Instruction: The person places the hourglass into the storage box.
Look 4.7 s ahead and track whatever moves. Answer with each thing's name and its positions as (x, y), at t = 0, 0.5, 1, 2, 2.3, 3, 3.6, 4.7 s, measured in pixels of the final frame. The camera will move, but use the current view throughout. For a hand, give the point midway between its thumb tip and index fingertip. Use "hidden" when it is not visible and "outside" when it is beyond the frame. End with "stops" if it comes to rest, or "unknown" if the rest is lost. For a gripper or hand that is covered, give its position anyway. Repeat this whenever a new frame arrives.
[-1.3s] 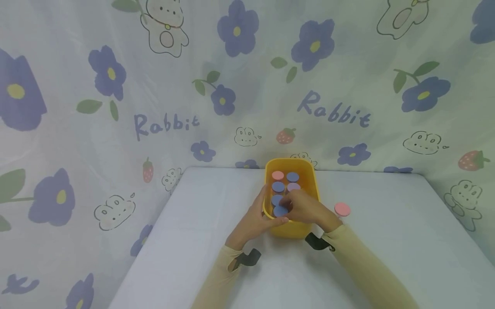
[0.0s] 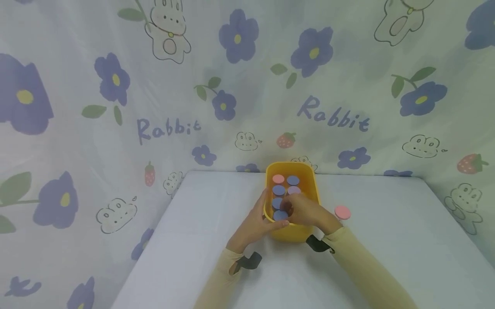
right hand: (273, 218) (277, 213) (298, 197) (320, 193) (322, 193) (328, 198) (331, 212) (332, 219)

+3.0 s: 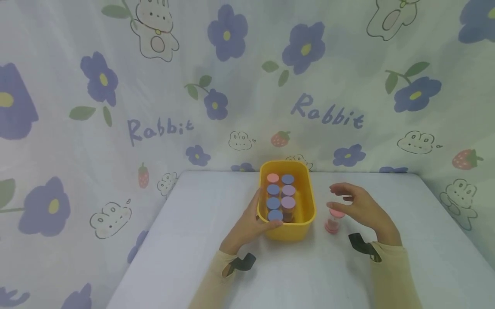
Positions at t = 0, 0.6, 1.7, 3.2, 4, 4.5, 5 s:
pink hourglass: (334, 221) (335, 219) (336, 220) (333, 207) (329, 204) (325, 201) (326, 197)
right hand: (321, 197) (325, 211) (326, 217) (323, 202) (320, 197) (314, 194) (315, 187)

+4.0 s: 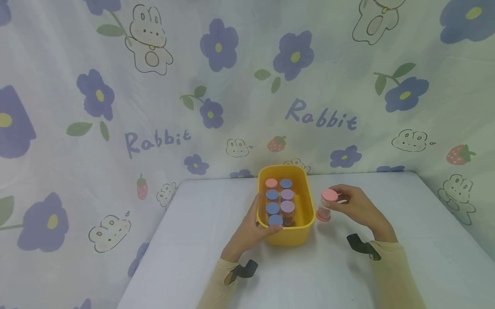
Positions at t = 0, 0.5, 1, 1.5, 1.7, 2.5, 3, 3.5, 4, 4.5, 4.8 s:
pink hourglass: (326, 205) (322, 203) (322, 198) (322, 195) (323, 192) (302, 198) (294, 205) (294, 205) (293, 207) (291, 212) (290, 214)
right hand: (317, 199) (311, 196) (312, 189) (312, 186) (314, 183) (296, 192) (285, 199) (285, 199) (283, 201) (280, 205) (281, 207)

